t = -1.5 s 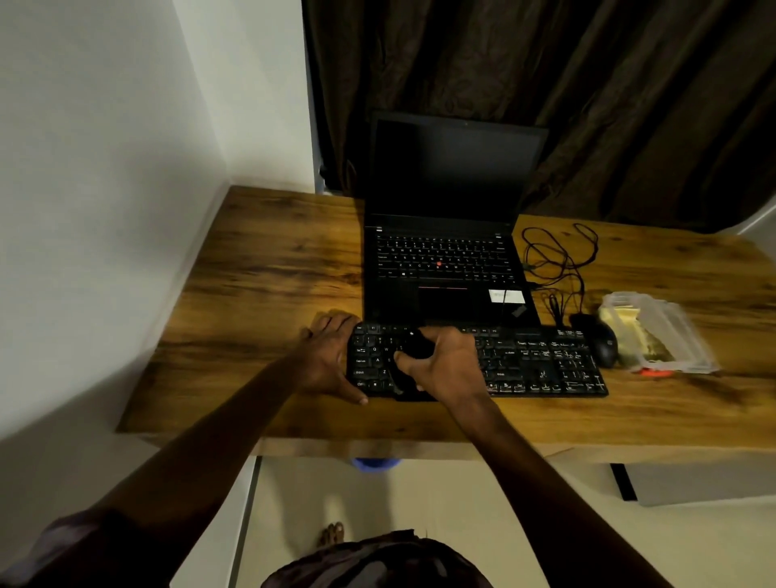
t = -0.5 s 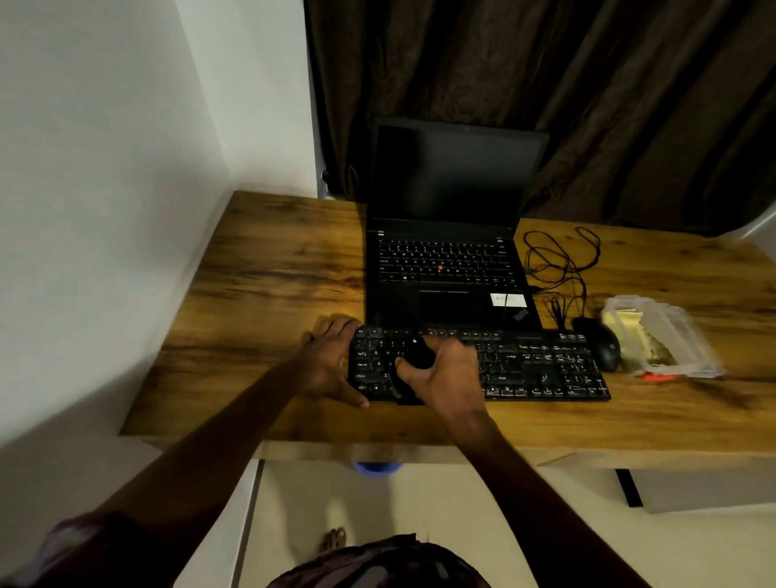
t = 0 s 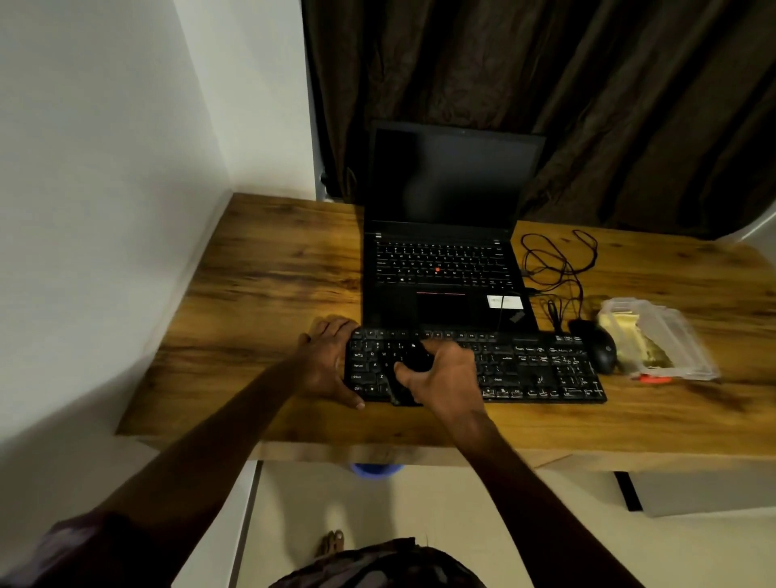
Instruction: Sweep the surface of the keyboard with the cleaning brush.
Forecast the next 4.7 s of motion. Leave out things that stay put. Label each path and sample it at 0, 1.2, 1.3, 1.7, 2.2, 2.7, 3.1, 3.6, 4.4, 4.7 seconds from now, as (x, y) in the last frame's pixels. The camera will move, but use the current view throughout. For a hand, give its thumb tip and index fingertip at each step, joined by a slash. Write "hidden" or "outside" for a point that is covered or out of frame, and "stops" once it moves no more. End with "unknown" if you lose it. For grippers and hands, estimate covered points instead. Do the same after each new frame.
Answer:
black cleaning brush: (410, 365) (424, 363) (413, 365) (381, 348) (403, 347) (441, 364) (450, 364) (467, 365) (464, 365) (489, 366)
left hand: (365, 406)/(358, 322) (366, 408)/(358, 323) (363, 413)/(356, 323) (356, 411)/(355, 320) (360, 411)/(355, 320) (390, 415)/(383, 323) (413, 407)/(401, 322) (432, 411)/(422, 325) (449, 407)/(437, 323) (449, 409)/(438, 323)
right hand: (395, 364)/(403, 357) (408, 363)/(421, 355) (397, 366)/(406, 354) (369, 351)/(376, 343) (390, 348)/(398, 337) (428, 363)/(436, 351) (436, 365)/(443, 353) (453, 369)/(460, 359) (455, 369)/(461, 354) (475, 369)/(484, 356)

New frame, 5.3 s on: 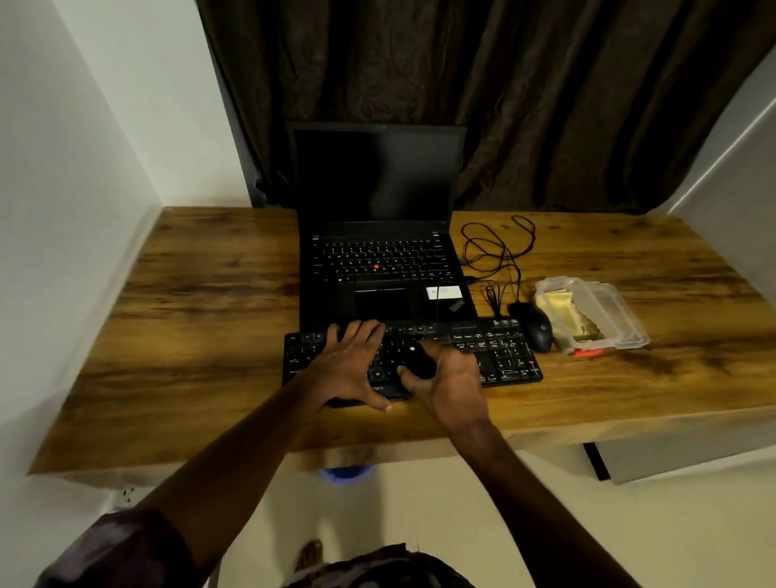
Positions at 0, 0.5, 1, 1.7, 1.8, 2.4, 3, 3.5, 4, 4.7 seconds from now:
black cleaning brush: (413, 361) (421, 365) (431, 368) (459, 362) (454, 362) (448, 357) (492, 364) (494, 362) (465, 355) (424, 349)
left hand: (391, 407)/(383, 321) (400, 408)/(390, 321) (411, 408)/(401, 320) (412, 413)/(405, 318) (412, 413)/(405, 319) (418, 411)/(410, 320) (394, 411)/(382, 318) (359, 414)/(346, 320) (341, 417)/(326, 322) (342, 416)/(325, 322)
right hand: (398, 366)/(413, 346) (408, 372)/(415, 356) (414, 376)/(422, 360) (443, 370)/(455, 356) (444, 370)/(457, 351) (432, 365)/(446, 345) (480, 368)/(493, 356) (476, 361)/(491, 352) (451, 357)/(462, 344) (421, 364)/(408, 339)

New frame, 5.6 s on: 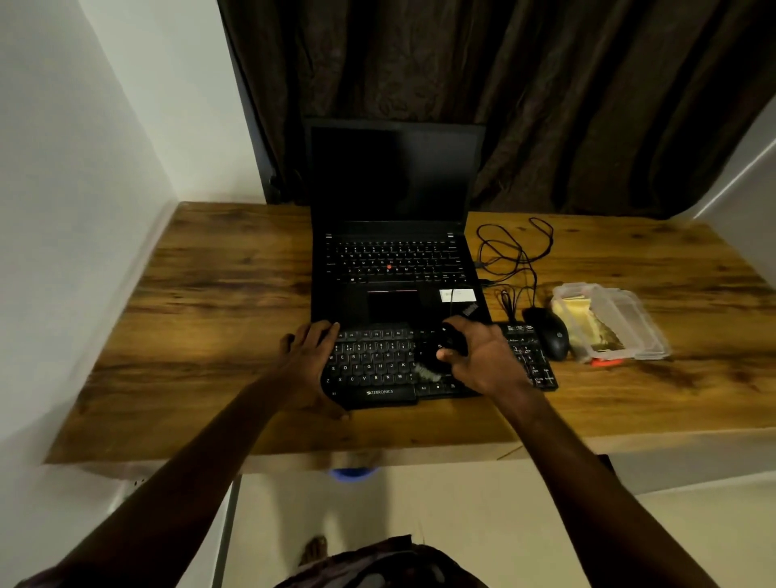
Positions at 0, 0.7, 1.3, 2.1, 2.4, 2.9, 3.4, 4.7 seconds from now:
black cleaning brush: (444, 343) (463, 346) (489, 363) (549, 360) (518, 357) (522, 346) (489, 325) (486, 318)
left hand: (352, 418)/(336, 321) (353, 421)/(337, 322) (421, 410)/(406, 320) (461, 404)/(444, 318) (463, 404)/(449, 317) stops
right hand: (441, 354)/(446, 318) (458, 354)/(477, 325) (483, 371)/(495, 350) (529, 362)/(546, 343) (506, 363)/(517, 345) (510, 355)/(525, 332) (484, 331)/(492, 309) (480, 319)/(493, 301)

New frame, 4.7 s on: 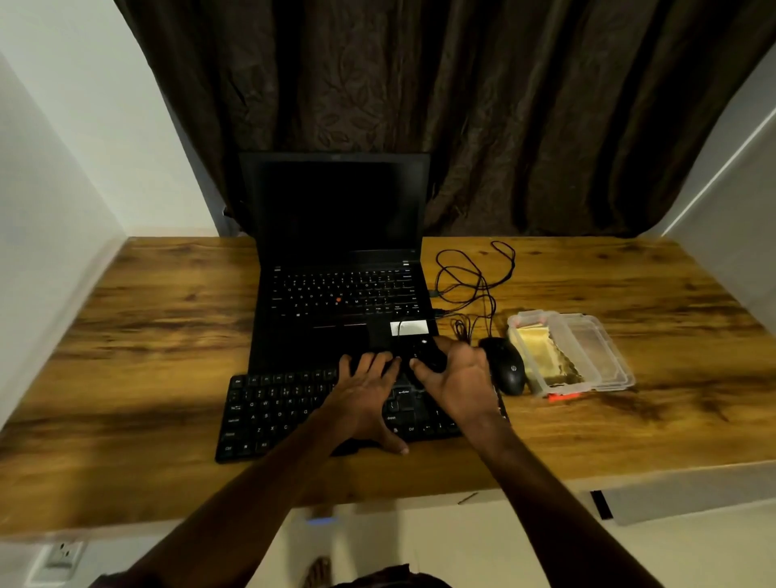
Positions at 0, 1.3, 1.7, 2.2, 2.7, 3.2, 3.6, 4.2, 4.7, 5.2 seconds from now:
black cleaning brush: (426, 358) (459, 355) (452, 359) (435, 357) (436, 355) (440, 355) (436, 359) (450, 354) (460, 356) (462, 360)
right hand: (417, 359)/(435, 338) (439, 360)/(455, 348) (431, 360)/(452, 347) (425, 363)/(440, 345) (420, 357)/(430, 334) (436, 360)/(446, 337) (423, 367)/(433, 340) (439, 360)/(452, 337) (446, 360)/(458, 342) (456, 367)/(459, 351)

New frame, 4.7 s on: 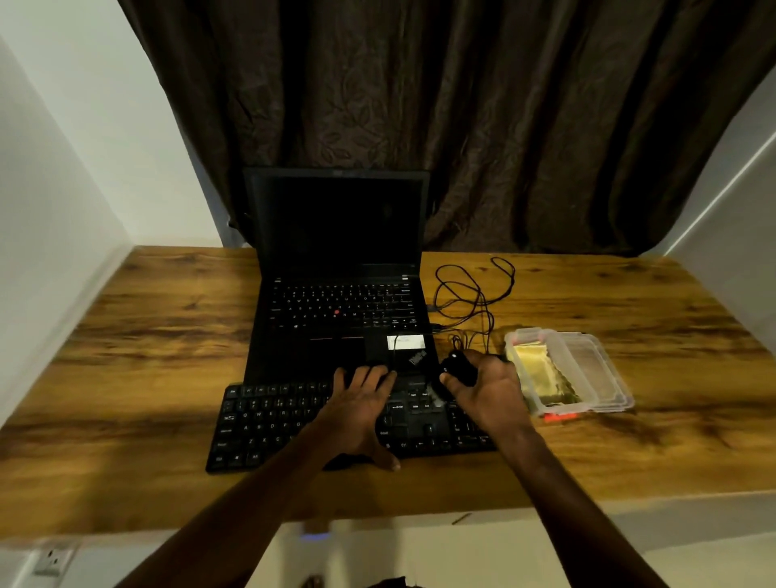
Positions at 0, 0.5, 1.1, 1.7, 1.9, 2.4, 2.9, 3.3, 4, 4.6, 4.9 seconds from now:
black cleaning brush: (455, 372) (457, 377) (481, 363) (495, 364) (466, 370) (465, 370) (467, 373) (493, 369) (500, 373) (498, 383) (501, 394)
left hand: (401, 466)/(393, 368) (405, 468)/(398, 367) (439, 464)/(423, 368) (440, 462)/(429, 368) stops
right hand: (440, 375)/(453, 358) (450, 384)/(454, 368) (468, 369)/(478, 351) (488, 370)/(507, 360) (458, 375)/(465, 362) (452, 376)/(463, 362) (452, 377)/(465, 361) (480, 376)/(496, 370) (500, 386)/(503, 359) (505, 393)/(495, 362) (507, 414)/(491, 379)

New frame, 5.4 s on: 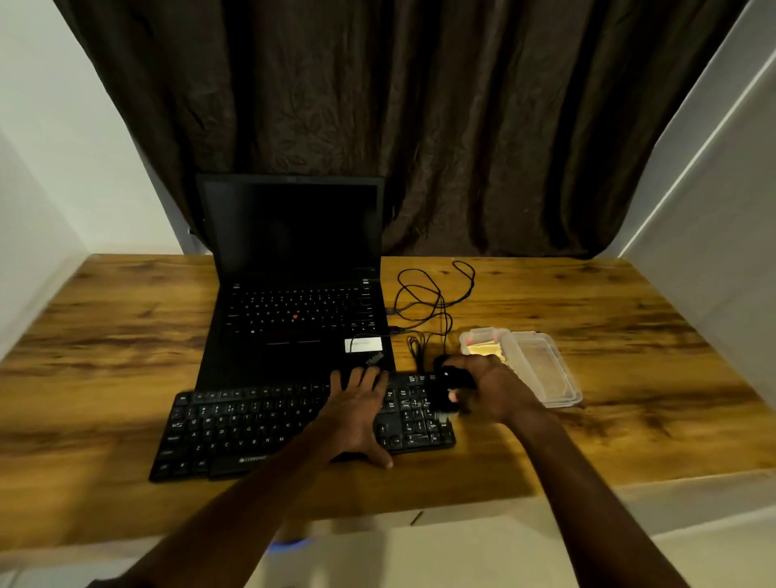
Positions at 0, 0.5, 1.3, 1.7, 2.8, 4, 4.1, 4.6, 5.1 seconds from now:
black cleaning brush: (449, 383) (432, 374) (424, 374) (412, 381) (438, 377) (436, 375) (428, 374) (440, 375) (439, 393)
right hand: (455, 398)/(442, 366) (420, 383)/(425, 364) (410, 378)/(419, 365) (397, 385)/(409, 369) (418, 381)/(432, 366) (438, 387)/(434, 352) (429, 388)/(421, 355) (444, 384)/(439, 350) (444, 407)/(431, 372)

